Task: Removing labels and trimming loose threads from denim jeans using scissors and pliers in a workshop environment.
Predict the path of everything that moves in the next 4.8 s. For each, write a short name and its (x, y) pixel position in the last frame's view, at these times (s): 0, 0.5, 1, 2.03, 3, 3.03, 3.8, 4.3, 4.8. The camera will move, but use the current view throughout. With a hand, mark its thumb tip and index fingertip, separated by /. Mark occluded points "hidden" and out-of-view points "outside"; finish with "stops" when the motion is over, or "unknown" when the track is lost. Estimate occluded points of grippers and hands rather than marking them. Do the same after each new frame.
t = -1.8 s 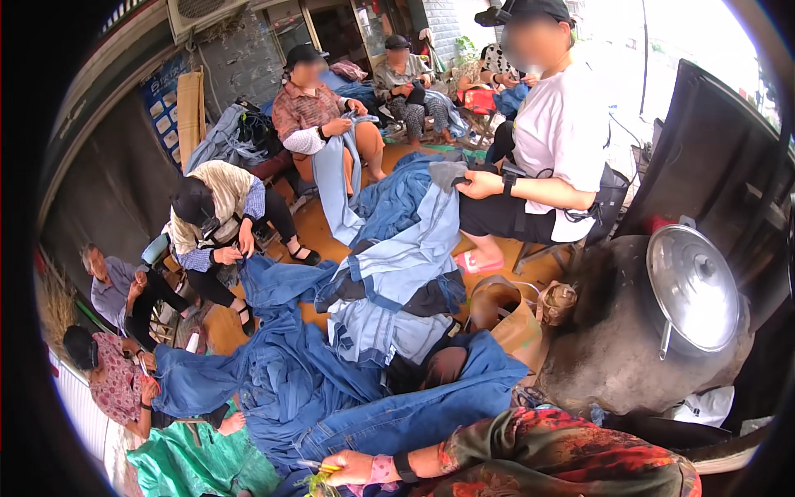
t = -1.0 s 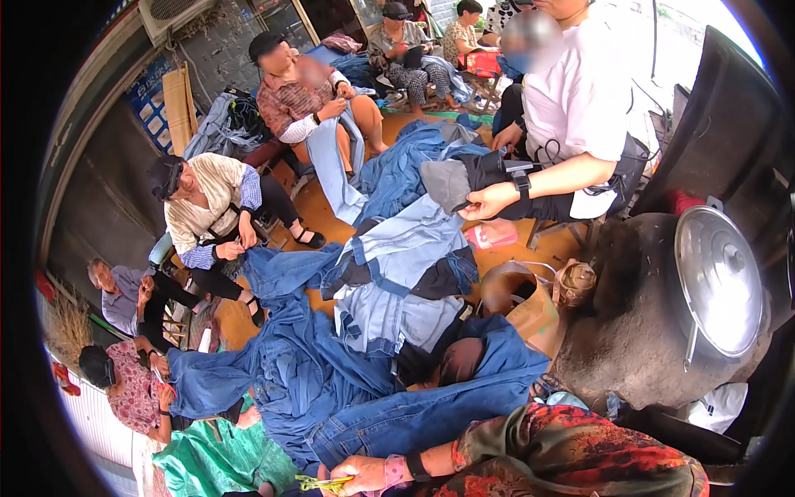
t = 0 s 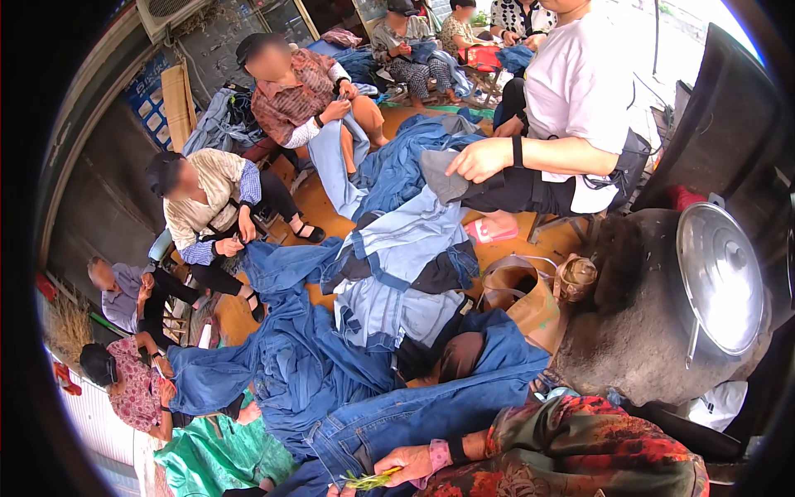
blue jeans with black inner waistband: (391, 420) (398, 410) (395, 416) (447, 317) stops
yellow-handled thread snips: (383, 473) (400, 452) (405, 460) (366, 402) hidden hidden hidden hidden hidden
bunch of yellow-green string: (365, 481) (385, 461) (391, 474) hidden hidden hidden hidden hidden hidden
left hand: (352, 488)/(343, 476) (361, 482)/(357, 476) (362, 476)/(363, 474) (415, 231)/(419, 234) (467, 190)/(469, 195) (466, 189)/(468, 195) (472, 193)/(470, 193) (475, 187)/(477, 184) (475, 189)/(476, 187)
right hand: (389, 478)/(388, 478) (397, 468)/(394, 468) (404, 471)/(392, 461) (362, 409)/(370, 425) (502, 181)/(506, 175) (502, 175)/(506, 169) (492, 212)/(499, 204) (491, 190)/(494, 182) (490, 194)/(491, 190)

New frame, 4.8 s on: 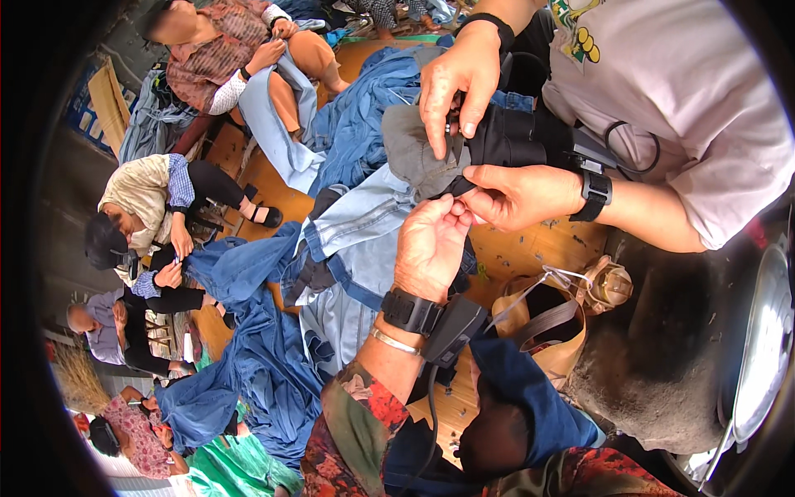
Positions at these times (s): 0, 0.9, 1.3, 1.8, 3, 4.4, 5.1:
blue jeans with black inner waistband: (416, 462) (416, 462) (416, 462) (416, 462) (416, 462) outside outside
yellow-handled thread snips: hidden hidden hidden hidden (354, 473) outside outside
left hand: (447, 195)/(448, 191) (449, 196)/(448, 194) (447, 198)/(448, 192) (439, 194)/(447, 192) (202, 458)/(201, 443) outside outside
right hand: (475, 206)/(477, 197) (476, 205)/(474, 193) (477, 204)/(474, 193) (478, 193)/(478, 180) outside outside outside

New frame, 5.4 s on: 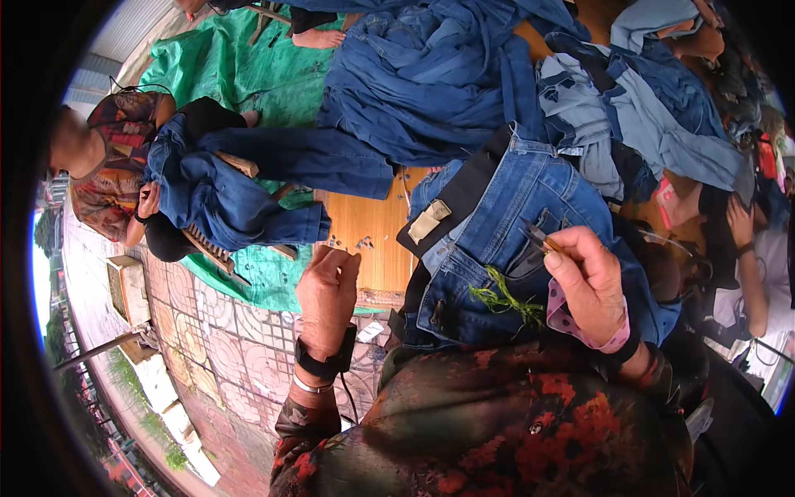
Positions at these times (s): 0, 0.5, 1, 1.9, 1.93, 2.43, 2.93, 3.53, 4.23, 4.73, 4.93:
blue jeans with black inner waistband: (515, 224) (540, 227) (542, 215) (521, 208) (521, 208) (513, 214) (501, 220) (552, 233) (519, 235) (509, 231) (503, 237)
yellow-handled thread snips: (544, 242) (577, 253) (583, 224) (557, 152) (556, 152) (551, 167) (522, 164) (642, 194) (601, 218) (540, 217) (539, 207)
left hand: (346, 259)/(344, 259) (458, 235)/(461, 213) (491, 143)/(493, 126) (453, 125)/(462, 109) (461, 133)/(471, 116) (477, 147)/(484, 141) (476, 153)/(481, 147) (396, 186)/(399, 178) (413, 198)/(423, 179) (475, 263)/(487, 252) (471, 266)/(482, 257)
right hand: (548, 257)/(551, 249) (584, 267)/(581, 267) (589, 239)/(587, 239) (550, 162)/(564, 158) (553, 163)/(565, 160) (549, 183)/(563, 167) (522, 184)/(538, 165) (654, 200)/(633, 210) (610, 237)/(597, 242) (543, 226)/(550, 217) (535, 221)/(548, 207)

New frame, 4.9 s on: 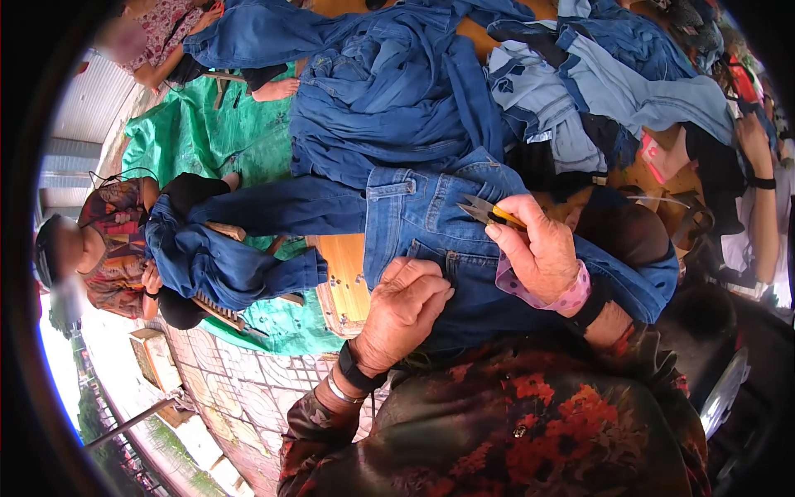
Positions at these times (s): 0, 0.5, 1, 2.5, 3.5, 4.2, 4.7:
blue jeans with black inner waistband: (462, 255) (460, 252) (462, 252) (492, 255) (500, 265) (492, 265) (477, 261)
yellow-handled thread snips: (493, 215) (507, 240) (511, 251) (543, 254) (524, 238) (511, 233) (515, 233)
left hand: (442, 288)/(447, 279) (431, 259)/(435, 253) (434, 259)/(438, 247) (433, 229)/(445, 220) (476, 217)/(475, 214) (469, 213)/(467, 214) (445, 222)/(454, 211)
right hand: (492, 231)/(504, 212) (509, 259)/(516, 241) (511, 269)/(522, 246) (544, 264)/(558, 248) (527, 255)/(541, 236) (511, 246)/(528, 237) (514, 248)/(530, 233)

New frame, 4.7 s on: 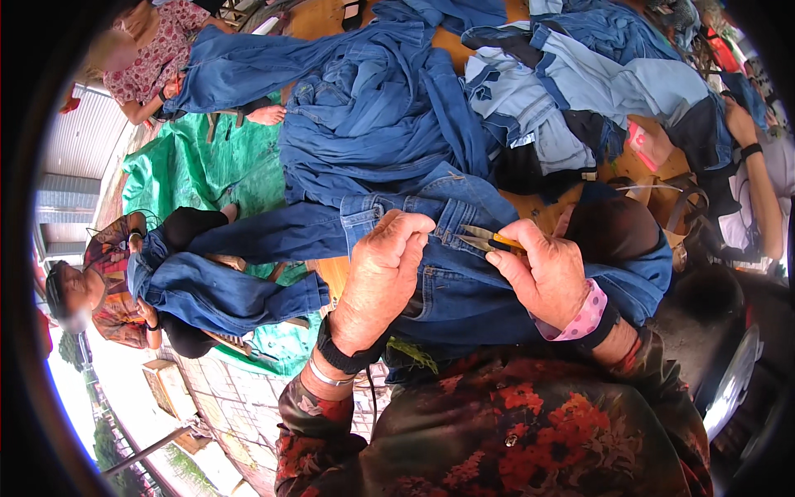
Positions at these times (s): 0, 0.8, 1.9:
yellow-handled thread snips: (492, 241) (480, 230) (468, 251)
left hand: (420, 238)/(428, 227) (420, 238)/(425, 227) (427, 253)/(429, 245)
right hand: (493, 256)/(508, 239) (481, 246)/(497, 228) (474, 265)/(489, 252)

